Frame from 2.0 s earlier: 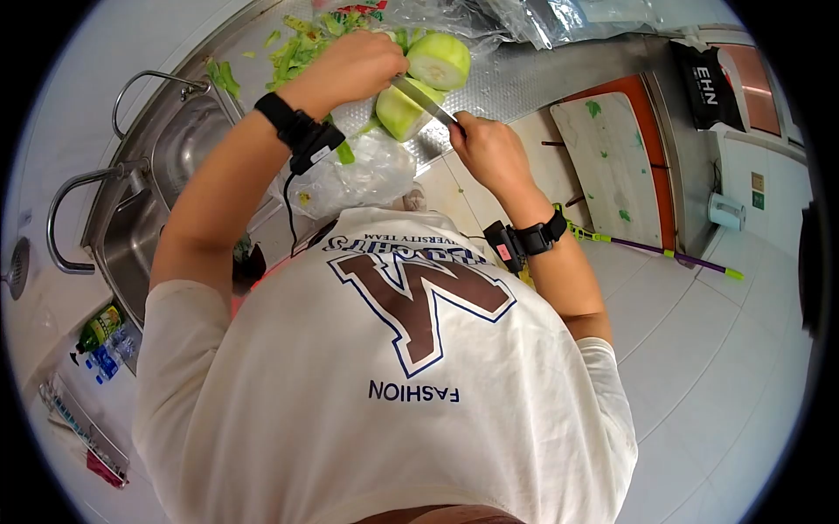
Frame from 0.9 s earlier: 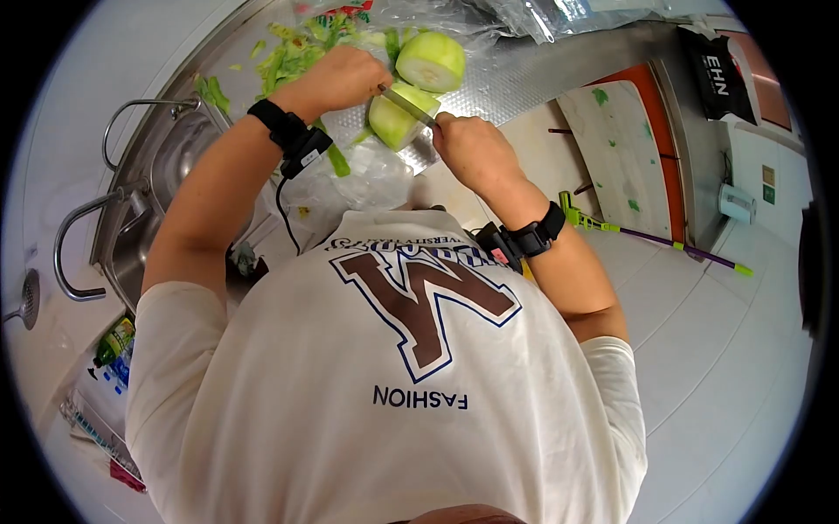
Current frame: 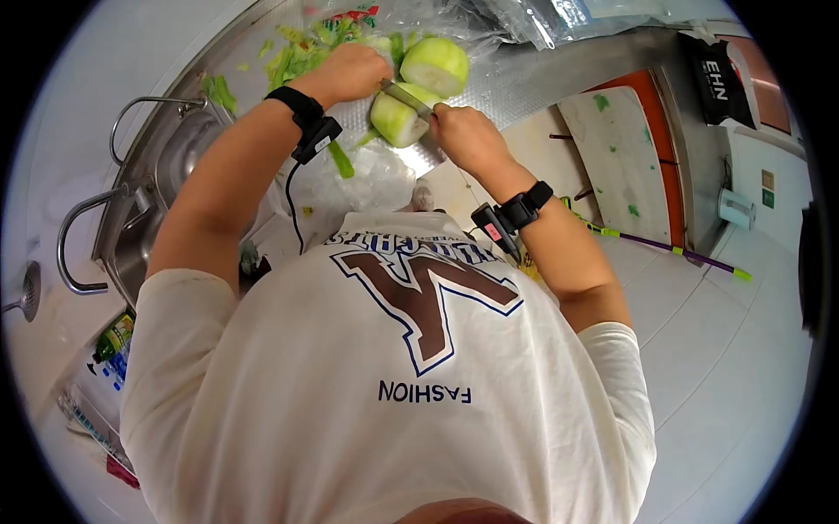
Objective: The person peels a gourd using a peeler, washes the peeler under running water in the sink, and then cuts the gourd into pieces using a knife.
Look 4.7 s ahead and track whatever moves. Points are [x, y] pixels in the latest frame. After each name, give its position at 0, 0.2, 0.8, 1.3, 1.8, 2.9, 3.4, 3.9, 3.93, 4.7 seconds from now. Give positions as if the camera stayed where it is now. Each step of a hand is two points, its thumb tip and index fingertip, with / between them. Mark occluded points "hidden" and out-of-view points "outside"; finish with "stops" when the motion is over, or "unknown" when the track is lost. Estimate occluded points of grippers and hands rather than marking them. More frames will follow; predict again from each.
steel cleaver: [409, 101] [407, 98] [414, 102] [403, 100] [411, 107] [462, 104] [495, 94] [532, 121] [533, 125] [534, 136]
left hand: [373, 80]/[378, 81] [370, 79]/[376, 81] [379, 81]/[376, 82] [371, 91]/[372, 91] [372, 94]/[371, 94] [386, 134]/[347, 101] [391, 135]/[372, 127] [438, 78]/[463, 48] [439, 78]/[463, 48] [439, 66]/[422, 27]
right hand: [432, 120]/[444, 124] [437, 118]/[442, 122] [430, 121]/[440, 125] [426, 121]/[435, 126] [430, 125]/[440, 127] [493, 153]/[497, 153] [506, 143]/[506, 150] [536, 166]/[531, 174] [538, 169]/[533, 177] [536, 176]/[532, 183]

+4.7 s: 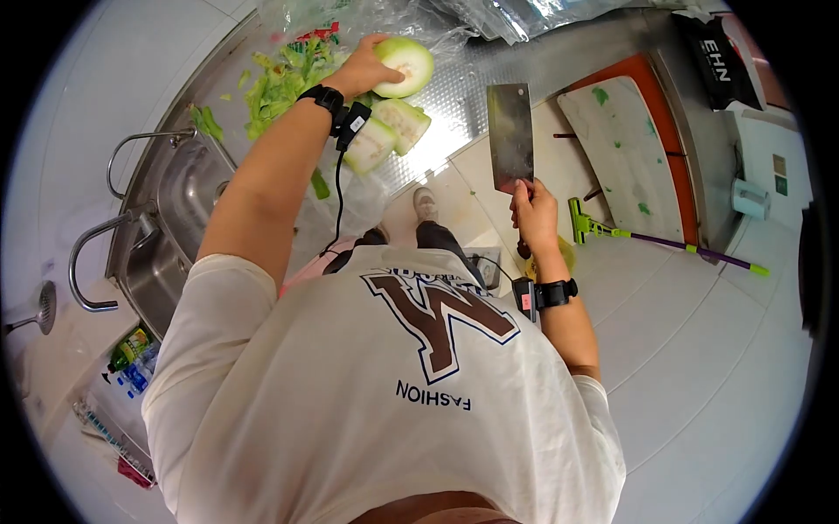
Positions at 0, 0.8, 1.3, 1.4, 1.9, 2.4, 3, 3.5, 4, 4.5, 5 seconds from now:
steel cleaver: [511, 139] [353, 89] [279, 120] [276, 120] [268, 125] [280, 131] [282, 126] [288, 140] [295, 136] [296, 143] [291, 84]
rounded peeled gourd piece: [402, 67] [288, 145] [274, 145] [271, 147] [269, 149] [206, 185] [206, 185] [206, 185] [206, 185] [206, 185] [241, 204]
left hand: [404, 76]/[385, 38] [283, 137]/[292, 132] [272, 139]/[287, 138] [274, 137]/[288, 139] [274, 144]/[284, 141] [251, 120]/[250, 119] [253, 119]/[251, 120] [256, 131]/[253, 133] [265, 126]/[263, 127] [269, 121]/[279, 100] [273, 182]/[266, 169]
right hand: [516, 182]/[513, 190] [401, 131]/[408, 127] [318, 138]/[328, 132] [313, 138]/[324, 132] [305, 137]/[319, 135] [301, 143]/[316, 139] [307, 141]/[320, 137] [326, 162]/[331, 157] [323, 163]/[329, 159] [327, 170]/[331, 168] [326, 136]/[339, 124]

